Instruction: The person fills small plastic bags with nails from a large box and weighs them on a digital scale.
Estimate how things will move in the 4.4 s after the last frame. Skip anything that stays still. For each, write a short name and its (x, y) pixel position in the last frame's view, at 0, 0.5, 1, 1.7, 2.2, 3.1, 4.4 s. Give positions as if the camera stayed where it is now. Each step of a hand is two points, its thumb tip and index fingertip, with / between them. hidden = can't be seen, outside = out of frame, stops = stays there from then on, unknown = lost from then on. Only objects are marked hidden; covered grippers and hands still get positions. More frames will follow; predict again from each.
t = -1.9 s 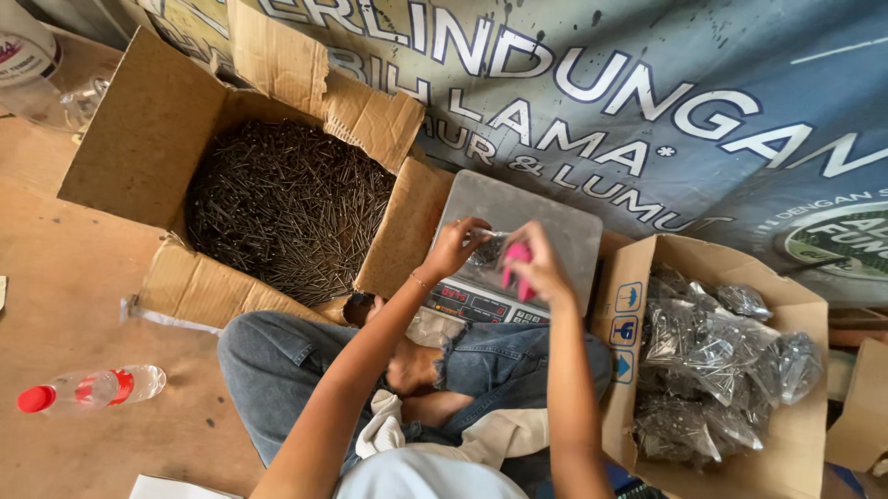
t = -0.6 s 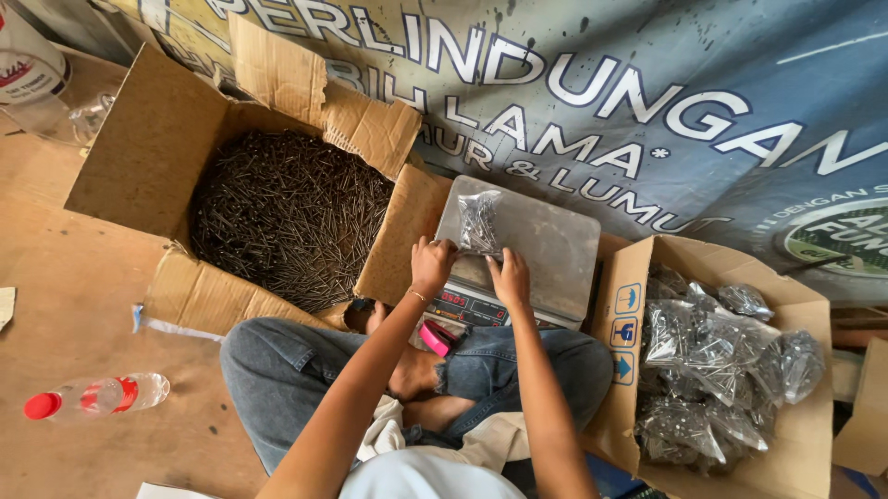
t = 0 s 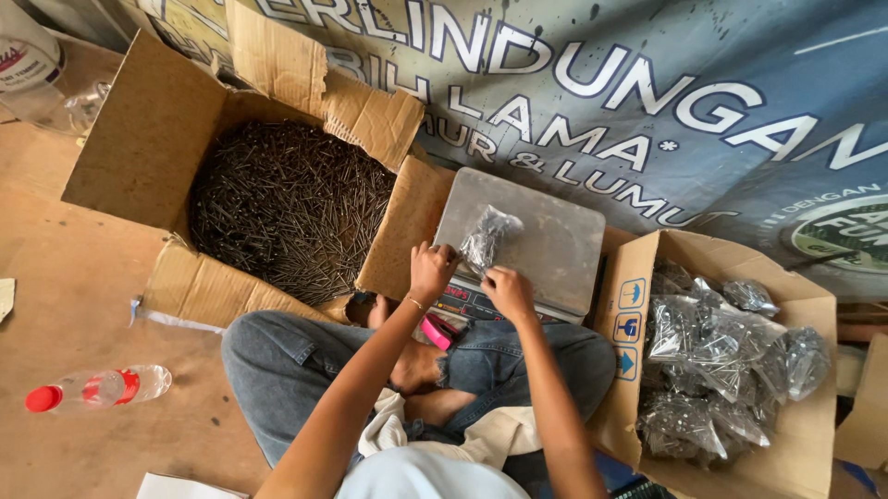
small clear bag filled with nails: (486, 240) (481, 238) (489, 241) (506, 270) (624, 362) (698, 391) hidden
left hand: (460, 261)/(452, 258) (478, 279)/(464, 270) (481, 247)/(470, 261) (519, 273)/(499, 273) (661, 384)/(617, 364) (687, 421)/(713, 408) (418, 319)/(417, 311)
right hand: (481, 279)/(487, 284) (488, 262)/(489, 239) (491, 254)/(495, 257) (512, 273)/(532, 271) (631, 375)/(643, 365) (634, 400)/(678, 399) (436, 341)/(444, 319)

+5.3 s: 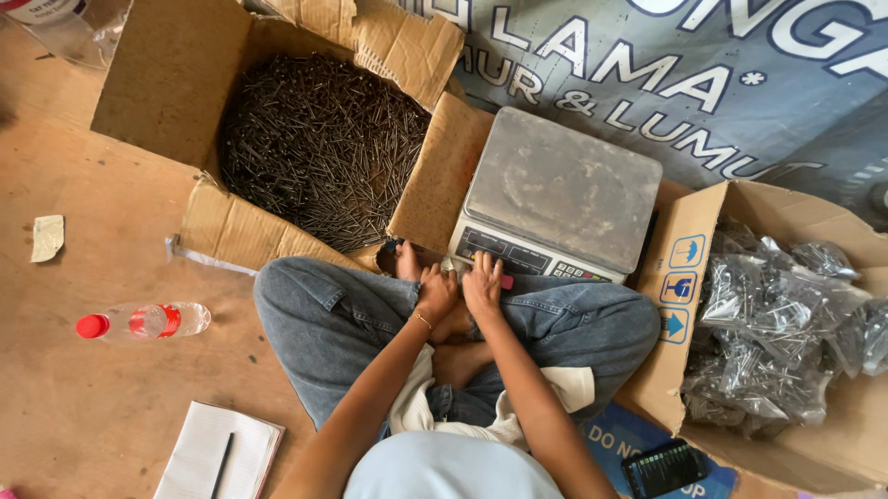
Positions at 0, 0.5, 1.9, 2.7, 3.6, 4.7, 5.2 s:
small clear plastic bag: hidden hidden hidden hidden (473, 258) (477, 251) (489, 249)
left hand: (456, 284)/(452, 280) (457, 283)/(453, 280) (456, 285)/(454, 272) (455, 285)/(454, 272) (458, 288)/(456, 269) (478, 257)/(480, 269) (473, 269)/(468, 252)
right hand: (467, 273)/(469, 274) (464, 273)/(466, 278) (470, 274)/(466, 270) (474, 269)/(471, 274) (494, 263)/(497, 259) (473, 278)/(491, 265) (492, 269)/(493, 281)

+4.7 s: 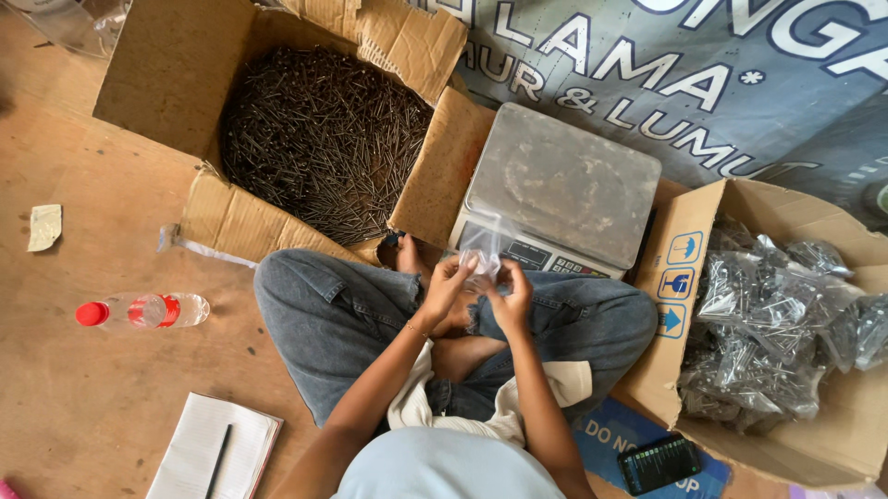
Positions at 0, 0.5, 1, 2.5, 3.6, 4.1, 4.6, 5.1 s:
small clear plastic bag: (481, 249) (494, 247) (484, 241) (481, 270) (471, 273) (485, 269) (492, 269) (474, 270)
left hand: (483, 256)/(485, 267) (477, 268)/(473, 251) (474, 263)/(470, 255) (464, 246)/(472, 258) (444, 256)/(442, 239) (475, 281)/(462, 248) (479, 283)/(477, 304) (464, 269)/(469, 260)
right hand: (478, 276)/(495, 264) (497, 268)/(497, 280) (494, 270)/(499, 266) (504, 275)/(500, 259) (496, 276)/(492, 256) (487, 293)/(504, 263) (496, 270)/(518, 266) (485, 278)/(487, 277)

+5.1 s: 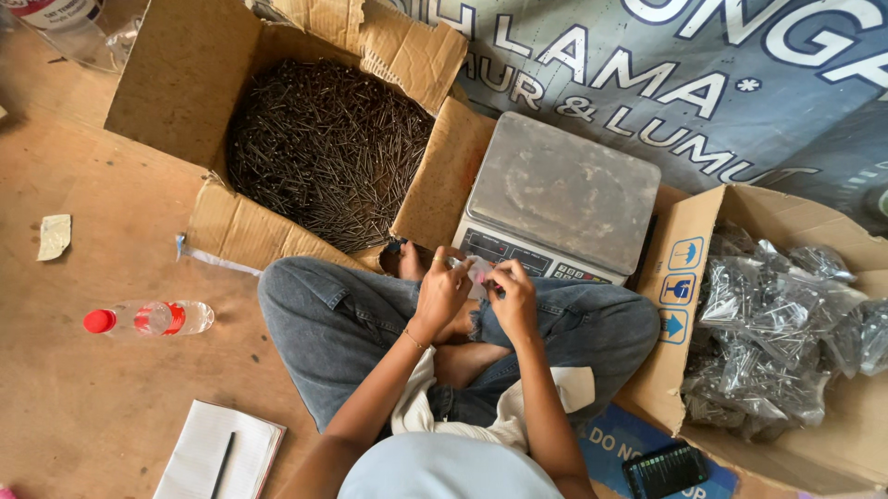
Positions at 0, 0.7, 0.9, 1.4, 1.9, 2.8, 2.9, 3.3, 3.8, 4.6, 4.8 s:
small clear plastic bag: (476, 274) (447, 269) (385, 231) (334, 199) (327, 191) (337, 194) (338, 195) (332, 190) (341, 201) (335, 201) (333, 197)
left hand: (465, 274)/(470, 265) (441, 261)/(446, 244) (374, 233)/(382, 217) (328, 205)/(322, 186) (321, 198)/(313, 179) (332, 204)/(326, 182) (331, 204)/(325, 182) (323, 206)/(319, 181) (337, 209)/(335, 191) (332, 206)/(331, 183) (331, 208)/(330, 183)
right hand: (487, 283)/(488, 282) (446, 282)/(448, 264) (396, 245)/(402, 236) (358, 185)/(343, 171) (367, 253)/(345, 224) (360, 248)/(334, 232) (365, 251)/(338, 240) (384, 243)/(380, 234) (346, 200)/(336, 190) (340, 199)/(329, 193) (341, 190)/(333, 177)

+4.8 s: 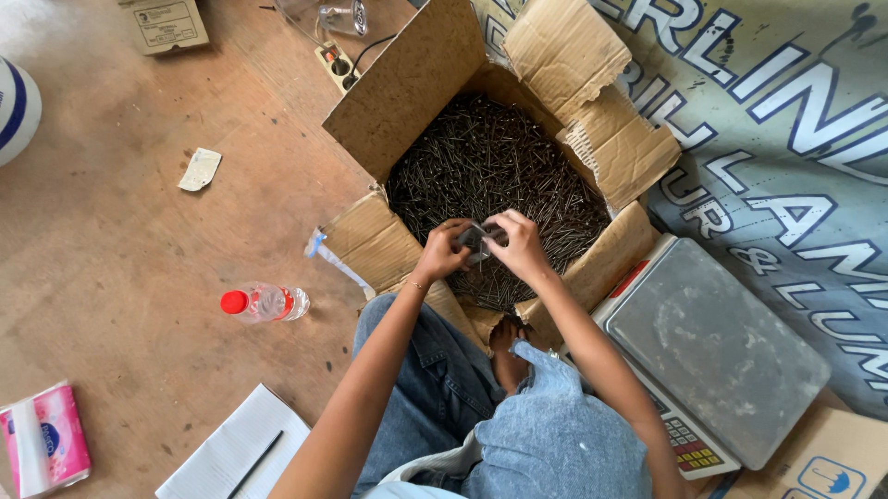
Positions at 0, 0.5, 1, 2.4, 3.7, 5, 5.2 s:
right hand: (486, 242)/(486, 227) (497, 233)/(498, 227) (512, 311)/(492, 277) (487, 244)/(481, 235) (502, 241)/(500, 223) (488, 245)/(477, 229) (484, 240)/(476, 220)

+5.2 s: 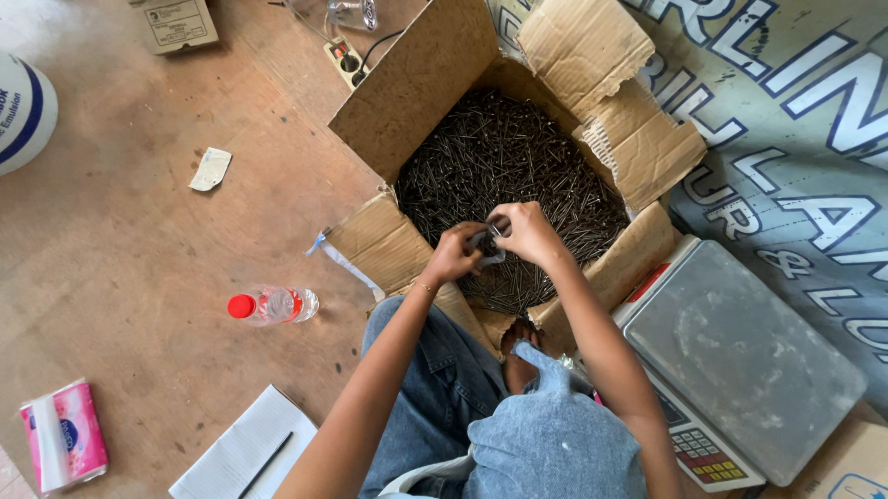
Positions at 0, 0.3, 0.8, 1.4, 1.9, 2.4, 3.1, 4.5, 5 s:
left hand: (475, 249)/(488, 228) (477, 251)/(488, 229) (476, 254)/(489, 230) (478, 259)/(491, 235) (479, 260)/(492, 233) (477, 250)/(487, 228) (477, 246)/(483, 226) (475, 251)/(486, 238) (476, 256)/(482, 246)
right hand: (496, 240)/(488, 220) (504, 219)/(503, 204) (486, 229)/(502, 192) (490, 226)/(492, 197) (497, 230)/(501, 218) (507, 234)/(507, 220) (489, 231)/(485, 215) (489, 210)/(495, 194) (451, 222)/(438, 192)

